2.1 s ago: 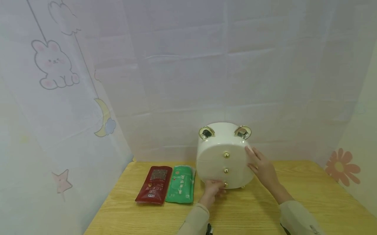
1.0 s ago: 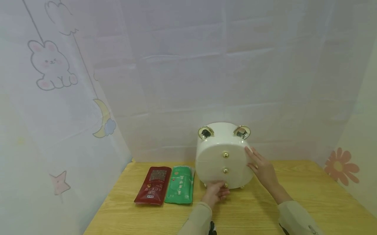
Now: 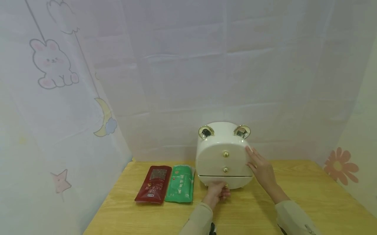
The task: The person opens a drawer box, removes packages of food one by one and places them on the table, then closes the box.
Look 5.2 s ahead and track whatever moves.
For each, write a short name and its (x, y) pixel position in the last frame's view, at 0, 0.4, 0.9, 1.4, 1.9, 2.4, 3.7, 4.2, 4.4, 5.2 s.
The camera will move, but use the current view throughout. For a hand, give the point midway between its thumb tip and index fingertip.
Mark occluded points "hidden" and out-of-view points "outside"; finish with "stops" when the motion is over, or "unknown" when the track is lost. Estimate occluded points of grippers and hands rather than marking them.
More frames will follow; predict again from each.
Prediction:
white drawer with gold knob: (227, 181) (227, 182) (226, 183) (227, 186) (228, 190) (228, 193) (230, 199) (231, 201) stops
left hand: (231, 187) (231, 188) (231, 190) (233, 194) (233, 198) (234, 203) (236, 211) (237, 213) stops

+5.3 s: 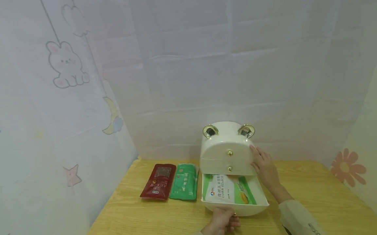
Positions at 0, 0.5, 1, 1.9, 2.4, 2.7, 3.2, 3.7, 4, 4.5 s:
left hand: (241, 215) (241, 215) (241, 215) (241, 220) (238, 205) (236, 197) (231, 188) (228, 183) (227, 183) (229, 181)

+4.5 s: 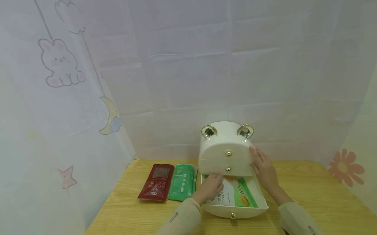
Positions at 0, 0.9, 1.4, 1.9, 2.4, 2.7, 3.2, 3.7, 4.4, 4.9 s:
left hand: (228, 182) (234, 188) (235, 190) (235, 190) (235, 189) (235, 188) (234, 187) (235, 183) (234, 180) (231, 182)

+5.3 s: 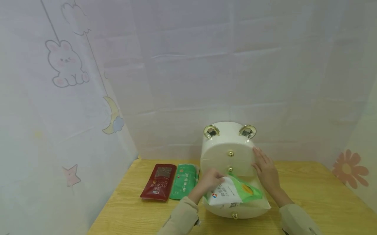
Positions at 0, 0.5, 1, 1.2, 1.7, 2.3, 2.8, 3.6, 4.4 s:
green and white corn starch packet: (233, 191) (224, 191) (217, 192) (215, 194) (208, 199) (201, 205) (195, 208) (184, 213) (180, 216)
left hand: (230, 181) (221, 180) (213, 181) (211, 182) (203, 188) (198, 193) (191, 197) (178, 201) (173, 207)

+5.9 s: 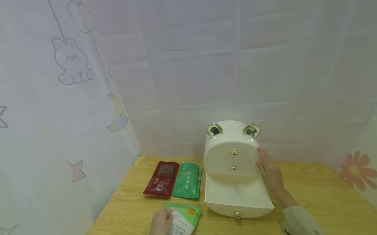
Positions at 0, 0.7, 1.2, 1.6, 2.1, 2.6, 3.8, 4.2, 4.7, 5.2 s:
left hand: (176, 218) (177, 225) (179, 227) (179, 227) (177, 220) (188, 212) (248, 223) (248, 225) (245, 227) (243, 226)

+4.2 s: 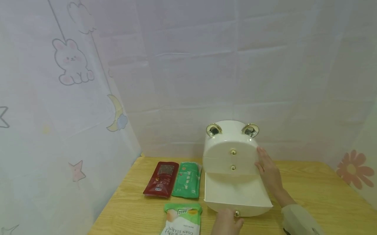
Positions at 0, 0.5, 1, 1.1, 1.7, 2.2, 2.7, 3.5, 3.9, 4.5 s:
left hand: (247, 223) (244, 225) (243, 224) (242, 224) (244, 222) (244, 219) (241, 216) (244, 214) (244, 212) (244, 209)

